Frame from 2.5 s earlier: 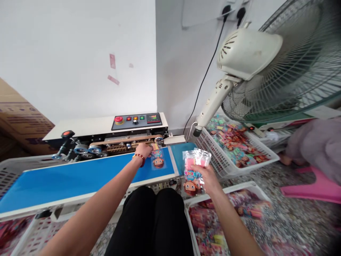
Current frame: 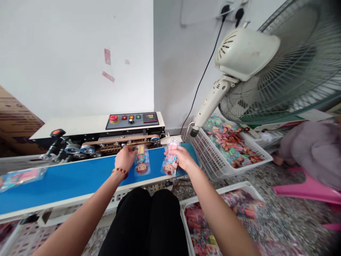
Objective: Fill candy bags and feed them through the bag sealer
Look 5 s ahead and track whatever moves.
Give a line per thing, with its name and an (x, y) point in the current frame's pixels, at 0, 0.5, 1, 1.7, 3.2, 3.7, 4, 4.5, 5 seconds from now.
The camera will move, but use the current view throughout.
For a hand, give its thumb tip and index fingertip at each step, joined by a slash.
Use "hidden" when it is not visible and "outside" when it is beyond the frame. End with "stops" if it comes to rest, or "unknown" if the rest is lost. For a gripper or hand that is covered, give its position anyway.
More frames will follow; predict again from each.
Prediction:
second bunch of candy bags: hidden hidden hidden hidden hidden hidden hidden (212, 244) (217, 239)
yellow cartoon candy bag: (142, 159) (94, 168) (94, 168) hidden hidden hidden hidden hidden hidden
pink cartoon candy bag: hidden (166, 158) (148, 157) (78, 168) hidden hidden hidden hidden hidden
left hand: (136, 151)/(135, 151) (164, 149)/(164, 151) (144, 152)/(143, 154) (156, 150)/(155, 153) (154, 198)/(156, 189) (159, 204)/(159, 197) (161, 205)/(162, 196) (159, 206)/(160, 196) (167, 208)/(168, 199)
right hand: (169, 152)/(169, 151) (169, 150)/(170, 148) (172, 150)/(173, 149) (176, 151)/(176, 150) outside outside/(228, 254) (212, 247)/(220, 237) (212, 255)/(215, 246) (223, 252)/(223, 240)

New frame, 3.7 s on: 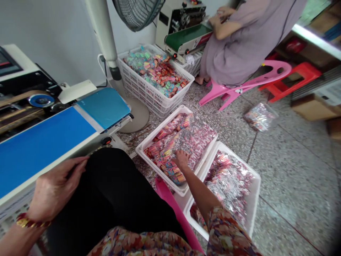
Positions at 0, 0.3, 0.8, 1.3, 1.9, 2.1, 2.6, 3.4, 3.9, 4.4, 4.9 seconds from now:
second bunch of candy bags: hidden hidden (167, 156) (169, 151) (135, 130) (114, 119) (97, 102) (94, 105) (100, 103) (91, 104) (98, 102)
pink cartoon candy bag: hidden hidden hidden hidden hidden hidden hidden (79, 111) (78, 117) outside outside
left hand: (85, 166)/(88, 159) (88, 164)/(91, 156) (86, 166)/(89, 158) (94, 162)/(98, 155) (144, 139)/(137, 110) (119, 120)/(115, 106) (92, 98)/(85, 93) (73, 106)/(78, 110) (60, 111)/(65, 114) (55, 114)/(63, 119) (62, 115)/(67, 117)
right hand: (172, 158)/(176, 153) (167, 157)/(171, 149) (168, 160)/(169, 155) (172, 154)/(172, 149) (138, 132)/(135, 123) (116, 89)/(112, 91) (88, 105)/(87, 101) (85, 96)/(87, 93) (89, 96)/(93, 93) (77, 99)/(82, 95) (85, 99)/(91, 95)

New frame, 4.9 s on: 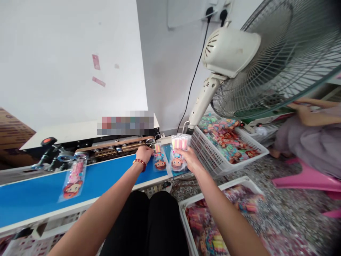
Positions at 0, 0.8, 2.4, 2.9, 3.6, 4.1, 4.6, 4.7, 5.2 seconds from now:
second bunch of candy bags: (179, 153) (174, 154) (176, 153) (172, 154) (174, 154) (172, 155) stops
striped cartoon candy bag: (159, 158) (90, 174) hidden hidden hidden hidden hidden hidden hidden
pink cartoon candy bag: hidden (168, 155) (35, 188) hidden hidden hidden hidden hidden hidden
pink cartoon candy bag: hidden hidden (151, 157) (107, 170) (107, 170) hidden hidden hidden hidden
yellow cartoon candy bag: hidden hidden hidden (170, 155) (143, 160) (36, 187) (36, 187) (36, 187) hidden
yellow cartoon candy bag: hidden hidden hidden hidden hidden (169, 155) (140, 160) (130, 158) (130, 158)
left hand: (153, 151)/(154, 153) (162, 149)/(163, 153) (144, 153)/(142, 158) (166, 148)/(165, 150) (138, 154)/(136, 155) (164, 148)/(163, 152) (136, 153)/(135, 152) (146, 151)/(146, 153) (163, 148)/(163, 152)
right hand: (175, 150)/(176, 147) (172, 149)/(172, 145) (173, 148)/(173, 146) (167, 152)/(170, 147) (171, 149)/(172, 147) (166, 150)/(169, 147) stops

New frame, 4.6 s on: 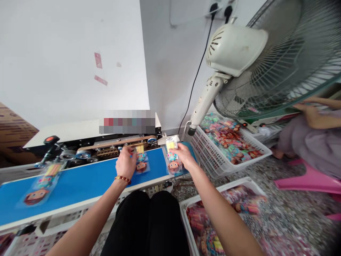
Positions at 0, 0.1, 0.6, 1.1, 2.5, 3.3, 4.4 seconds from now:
third bunch of candy bags: hidden hidden hidden hidden outside outside (179, 155)
yellow cartoon candy bag: (141, 159) (131, 157) (131, 157) (131, 157) hidden hidden hidden
yellow cartoon candy bag: hidden hidden (170, 156) (146, 159) hidden hidden hidden
left hand: (137, 152)/(136, 151) (148, 151)/(148, 152) (164, 147)/(164, 152) (137, 154)/(138, 156) unknown
right hand: (169, 150)/(171, 147) (168, 150)/(170, 148) (168, 149)/(171, 148) (171, 150)/(171, 149) outside outside (177, 157)/(174, 151)

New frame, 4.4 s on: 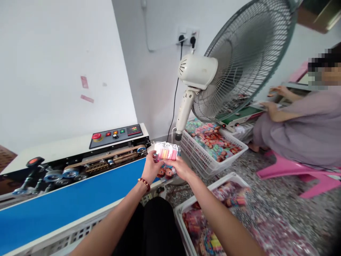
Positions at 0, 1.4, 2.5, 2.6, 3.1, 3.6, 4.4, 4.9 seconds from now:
third bunch of candy bags: (166, 159) (167, 160) (164, 160) (164, 161) (131, 183) (146, 176) (156, 166) (157, 166)
striped cartoon candy bag: hidden (145, 165) (24, 205) (23, 213) (100, 181) (134, 168) (117, 175) hidden
left hand: (164, 159)/(159, 154) (138, 160)/(139, 164) (15, 223)/(21, 211) (19, 227)/(23, 213) (107, 188)/(110, 188) (130, 184)/(127, 165) (110, 188)/(104, 172) outside

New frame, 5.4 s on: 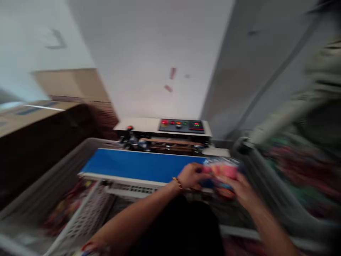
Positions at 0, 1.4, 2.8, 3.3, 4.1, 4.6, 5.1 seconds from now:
third bunch of candy bags: (223, 178) (225, 172) (220, 172) (229, 172) (229, 175) hidden hidden
pink cartoon candy bag: hidden hidden (217, 171) (196, 165) (140, 158) (140, 158) hidden
pink cartoon candy bag: hidden hidden hidden hidden (211, 167) (174, 162) (174, 162)
left hand: (212, 177)/(207, 177) (187, 157)/(183, 155) (209, 161)/(209, 164) (190, 156)/(189, 159) (203, 158)/(202, 162) (197, 159)/(195, 160) (210, 160)/(209, 163)

